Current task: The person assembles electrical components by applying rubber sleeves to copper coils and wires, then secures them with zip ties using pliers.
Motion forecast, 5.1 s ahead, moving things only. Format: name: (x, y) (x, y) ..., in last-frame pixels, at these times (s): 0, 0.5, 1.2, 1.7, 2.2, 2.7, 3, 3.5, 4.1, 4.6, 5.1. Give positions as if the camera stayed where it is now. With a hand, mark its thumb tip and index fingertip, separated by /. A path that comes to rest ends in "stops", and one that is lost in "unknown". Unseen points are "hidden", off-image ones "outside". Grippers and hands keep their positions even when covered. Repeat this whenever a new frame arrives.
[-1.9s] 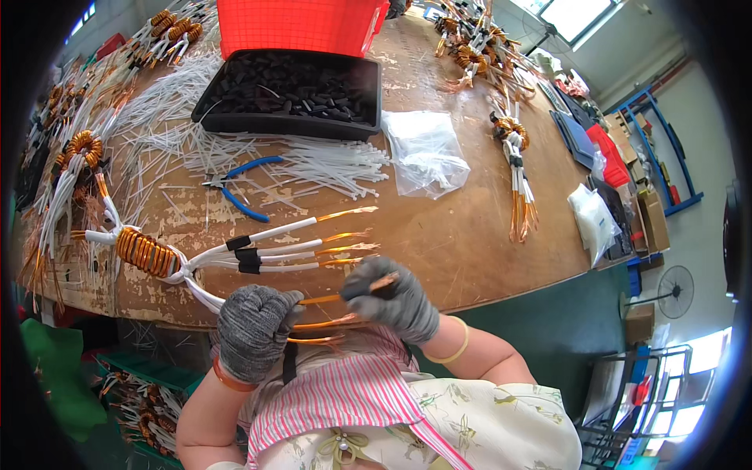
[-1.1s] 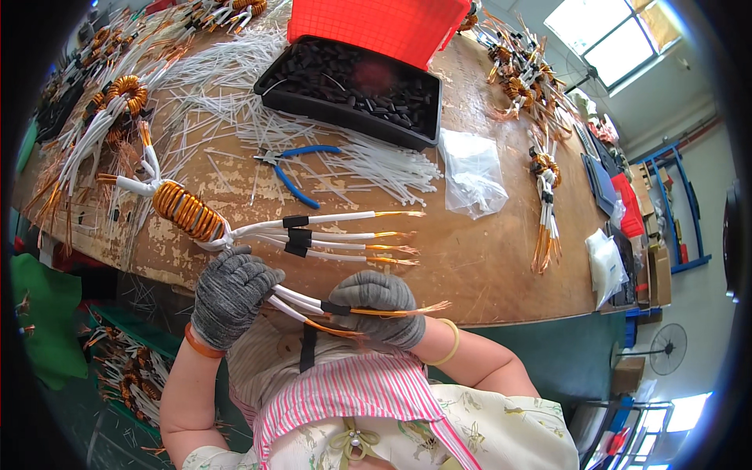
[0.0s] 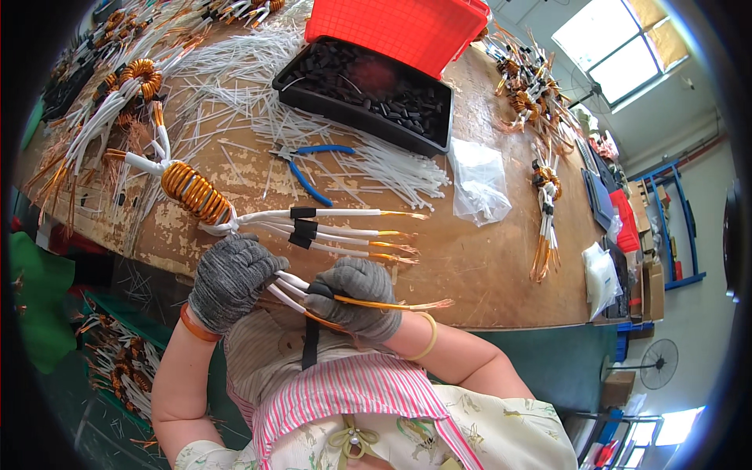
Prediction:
black rubber sleeve: (320, 289) (302, 293) (284, 287) (271, 283) (272, 279) (264, 278) (269, 278) (271, 275) (276, 267) stops
left hand: (268, 277)/(279, 263) (257, 269)/(267, 254) (262, 269)/(270, 252) (274, 290)/(273, 271) (269, 286)/(269, 270) (261, 286)/(262, 269) (266, 284)/(269, 268) (271, 280)/(271, 264) (300, 317)/(310, 306) (340, 318)/(348, 303) (392, 320)/(405, 306)
right hand: (313, 310)/(314, 286) (307, 311)/(300, 290) (279, 290)/(269, 269) (298, 305)/(290, 293) (301, 305)/(294, 290) (299, 311)/(292, 297) (301, 305)/(297, 289) (313, 300)/(305, 285) (450, 267)/(439, 274) (402, 313)/(372, 302) (442, 289)/(417, 306)

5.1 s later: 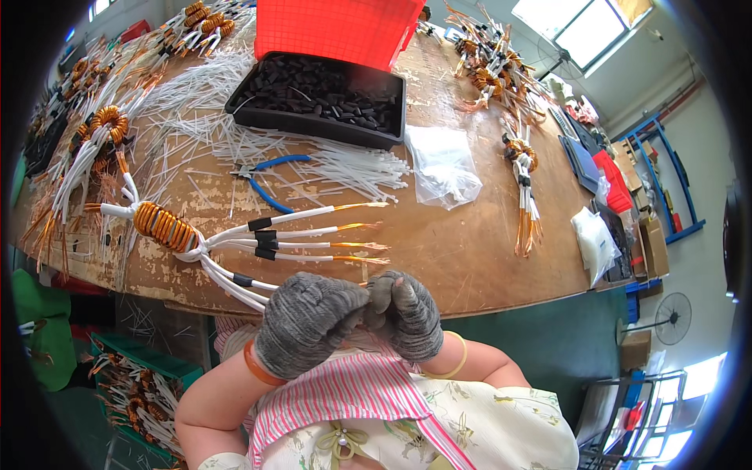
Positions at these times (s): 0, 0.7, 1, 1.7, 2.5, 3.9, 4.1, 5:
black rubber sleeve: hidden (403, 263) (407, 256) (423, 233) (410, 244) (401, 257) (400, 257) (385, 264)
left hand: (354, 316)/(362, 300) (349, 304)/(352, 294) (349, 303)/(352, 294) (350, 301)/(352, 293) (351, 291)/(353, 283) (357, 293)/(360, 285) stops
right hand: (401, 278)/(381, 299) (420, 264)/(404, 243) (414, 263)/(398, 238) (435, 239)/(423, 227) (433, 240)/(407, 229) (418, 253)/(408, 238) (417, 250)/(405, 236) (401, 267)/(392, 250)

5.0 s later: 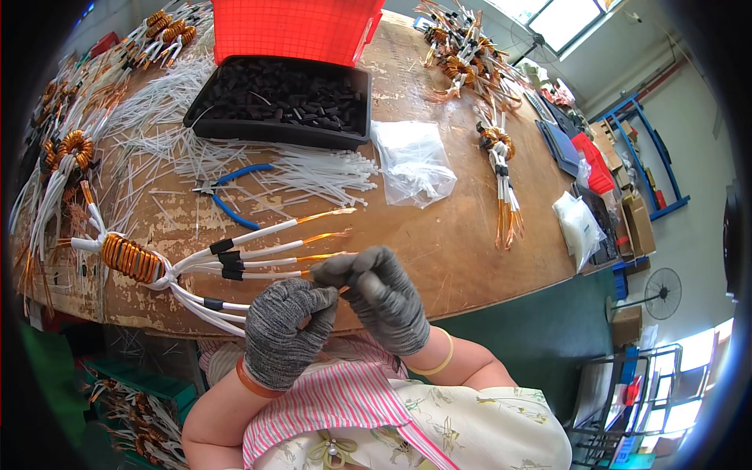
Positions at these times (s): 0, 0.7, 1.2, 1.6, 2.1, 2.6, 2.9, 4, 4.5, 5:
black rubber sleeve: (353, 280) (336, 300) (325, 320) (297, 337) (266, 357) (265, 356) (266, 356) (241, 338) (231, 327) (221, 318)
left hand: (330, 308)/(329, 298) (320, 322)/(311, 311) (302, 341)/(295, 325) (268, 353)/(274, 332) (225, 340)/(223, 330) (223, 340)/(225, 328) (223, 340)/(226, 328) (222, 340)/(225, 325) (221, 333)/(242, 331) (213, 325)/(230, 327)
right hand: (370, 281)/(359, 264) (340, 313)/(333, 288) (321, 336)/(321, 307) (290, 368)/(277, 347) (287, 369)/(266, 362) (280, 369)/(262, 358) (263, 372)/(284, 357) (258, 345)/(236, 336) (277, 362)/(254, 360) (289, 357)/(263, 353)

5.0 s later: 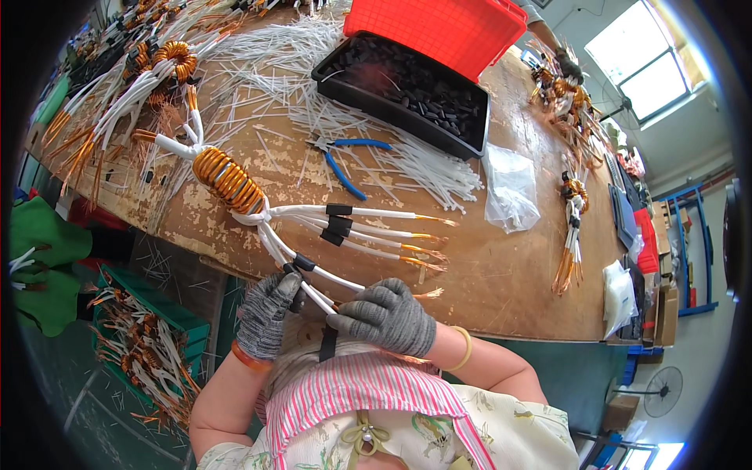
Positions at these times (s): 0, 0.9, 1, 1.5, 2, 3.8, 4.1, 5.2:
copper coil with white-sleeved wire leads: (228, 180) (223, 185) (224, 184) (229, 182) (232, 182) (254, 188) stops
left hand: (287, 276)/(300, 283) (277, 287)/(288, 282) (273, 290)/(290, 282) (319, 311)/(315, 294) (343, 289)/(354, 270) (399, 300)/(411, 292) (412, 306)/(422, 296) unknown
right hand: (356, 329)/(335, 318) (354, 305)/(343, 296) (355, 306)/(343, 295) (367, 340)/(344, 329) (514, 250)/(488, 255) (444, 287)/(419, 288) (447, 285)/(426, 291) (488, 276)/(461, 274)

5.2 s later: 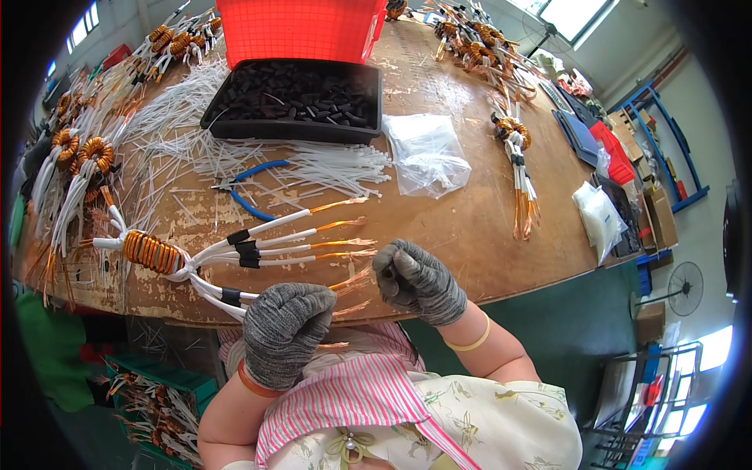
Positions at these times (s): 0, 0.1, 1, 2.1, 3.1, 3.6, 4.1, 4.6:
black rubber sleeve: hidden hidden (385, 259) (366, 269) (330, 321) (273, 355) (257, 343) (254, 338)
right hand: (401, 256)/(376, 262) (398, 256)/(375, 263) (395, 251)/(373, 258) (375, 270)/(358, 262) (342, 335)/(337, 317) (306, 361)/(284, 350) (315, 369)/(284, 363) (316, 362)/(286, 356)

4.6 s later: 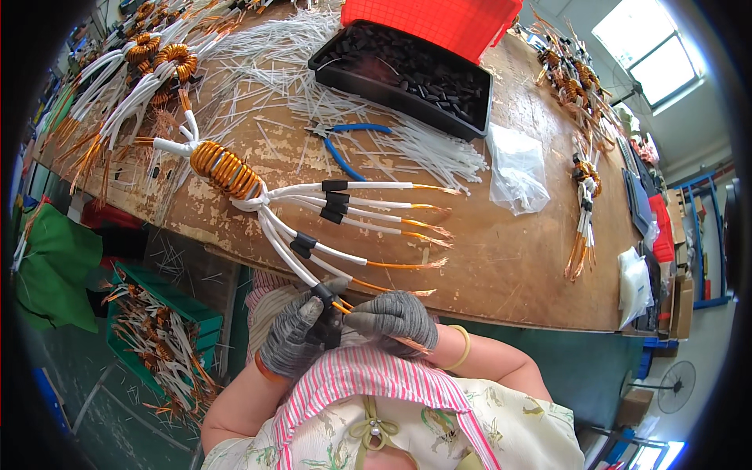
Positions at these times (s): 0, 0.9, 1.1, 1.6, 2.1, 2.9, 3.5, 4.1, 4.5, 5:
black rubber sleeve: (322, 294) (292, 268) (283, 257) (282, 250) stops
black rubber sleeve: hidden hidden hidden hidden hidden hidden hidden hidden (452, 270) (444, 287)
left hand: (311, 292)/(331, 287) (286, 264)/(297, 267) (278, 252)/(290, 256) (277, 253)/(287, 256) (310, 309)/(314, 294) (354, 308)/(356, 291) (392, 329)/(401, 319) (388, 320)/(395, 316) (391, 321)/(397, 310) (388, 308)/(395, 304)
right hand: (366, 335)/(344, 322) (363, 343)/(342, 328) (366, 338)/(341, 325) (367, 329)/(359, 308) (395, 311)/(383, 352) (415, 316)/(389, 317) (437, 310)/(416, 318) (447, 304)/(437, 293) (466, 281)/(448, 254) (464, 288)/(429, 275)

